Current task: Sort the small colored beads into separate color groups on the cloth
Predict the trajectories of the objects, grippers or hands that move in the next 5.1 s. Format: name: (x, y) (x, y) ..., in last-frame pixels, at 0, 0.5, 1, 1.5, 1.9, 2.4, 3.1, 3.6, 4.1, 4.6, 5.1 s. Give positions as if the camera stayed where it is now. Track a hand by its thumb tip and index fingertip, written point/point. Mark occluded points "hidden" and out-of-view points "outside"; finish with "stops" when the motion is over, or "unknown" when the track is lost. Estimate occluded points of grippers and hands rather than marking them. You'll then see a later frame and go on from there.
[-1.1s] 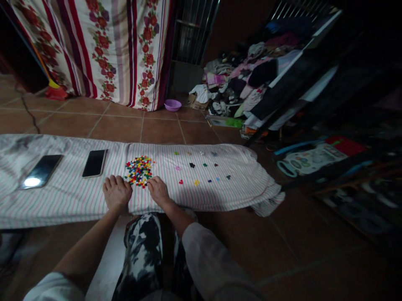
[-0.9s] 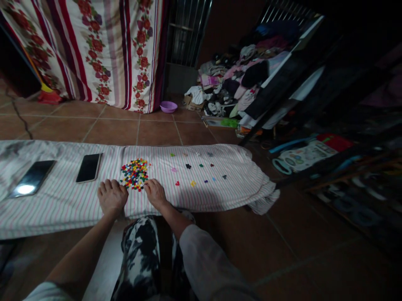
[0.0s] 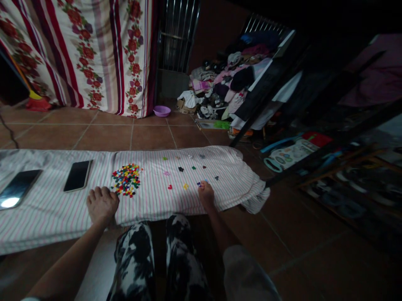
green bead: hidden hidden hidden hidden hidden (140, 183) (142, 183) (152, 175) (195, 167) (196, 167) hidden
right hand: (203, 187)/(200, 184) (198, 184)/(197, 182) (199, 185)/(197, 182) (189, 179)/(187, 177) (146, 191)/(141, 190) (142, 186)/(139, 183) (144, 186)/(141, 185) (154, 179)/(150, 176) (197, 168)/(194, 166) stops

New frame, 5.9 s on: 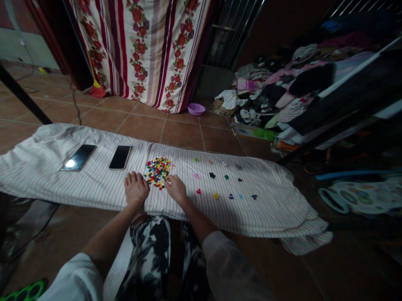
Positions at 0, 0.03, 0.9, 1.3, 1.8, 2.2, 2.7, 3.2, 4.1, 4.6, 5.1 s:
green bead: hidden hidden (168, 179) (168, 178) (170, 178) (181, 173) (209, 175) (232, 178) (228, 177) hidden hidden
right hand: (166, 183)/(165, 180) (166, 183)/(165, 180) (169, 182)/(165, 180) (171, 181)/(167, 178) (172, 180)/(170, 177) (182, 176)/(180, 172) (209, 177)/(208, 174) (233, 181)/(231, 177) (231, 180)/(226, 176) (211, 171)/(207, 168) (168, 181)/(168, 180)

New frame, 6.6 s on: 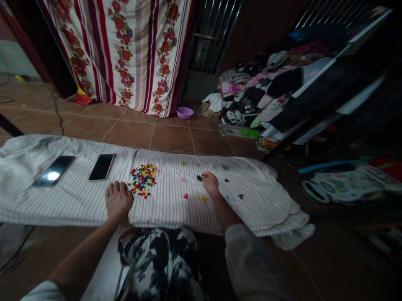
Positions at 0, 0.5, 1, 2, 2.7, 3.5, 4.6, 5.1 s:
green bead: hidden hidden hidden hidden hidden (153, 186) (160, 181) (175, 178)
right hand: (205, 177)/(201, 175) (204, 180)/(200, 176) (201, 178)/(197, 173) (153, 187)/(147, 183) (155, 187)/(153, 182) (153, 188)/(150, 185) (163, 184)/(159, 181) unknown

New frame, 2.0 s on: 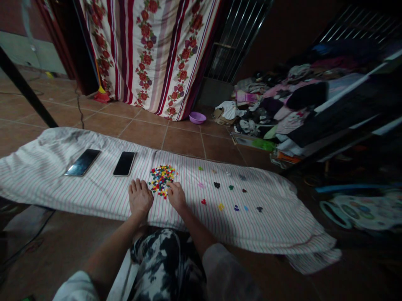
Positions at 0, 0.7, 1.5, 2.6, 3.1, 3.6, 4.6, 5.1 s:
green bead: hidden hidden (171, 187) (179, 183) (193, 183) (206, 182) (234, 189) (233, 189)
right hand: (170, 189)/(165, 184) (173, 188)/(171, 184) (171, 190)/(168, 186) (181, 187)/(177, 183) unknown

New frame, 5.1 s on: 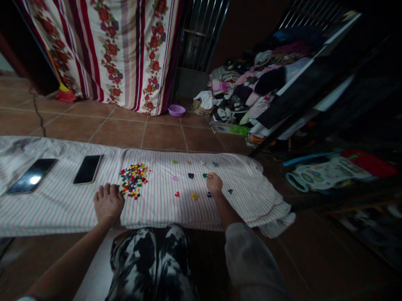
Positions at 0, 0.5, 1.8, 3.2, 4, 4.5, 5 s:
green bead: hidden hidden hidden (175, 179) (209, 176) stops
right hand: (210, 179)/(207, 175) (210, 179)/(207, 176) (142, 188)/(139, 184) (179, 182)/(173, 180) (211, 180)/(208, 176) (210, 180)/(207, 176) (208, 179)/(204, 175)

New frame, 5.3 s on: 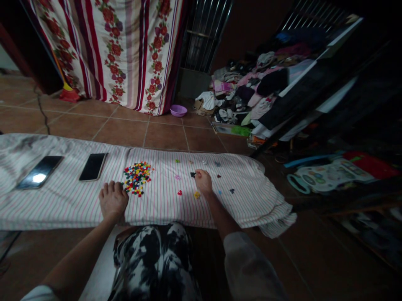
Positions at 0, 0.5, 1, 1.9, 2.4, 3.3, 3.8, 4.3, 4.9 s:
black bead: hidden hidden (142, 192) (155, 183) (195, 168) (193, 172) (194, 173) hidden hidden
right hand: (198, 176)/(193, 172) (159, 189)/(154, 186) (144, 194)/(141, 192) (158, 187)/(153, 184) (198, 171)/(194, 168) (195, 177)/(190, 171) (194, 176)/(190, 172) (178, 174)/(173, 171) (149, 179)/(147, 176)

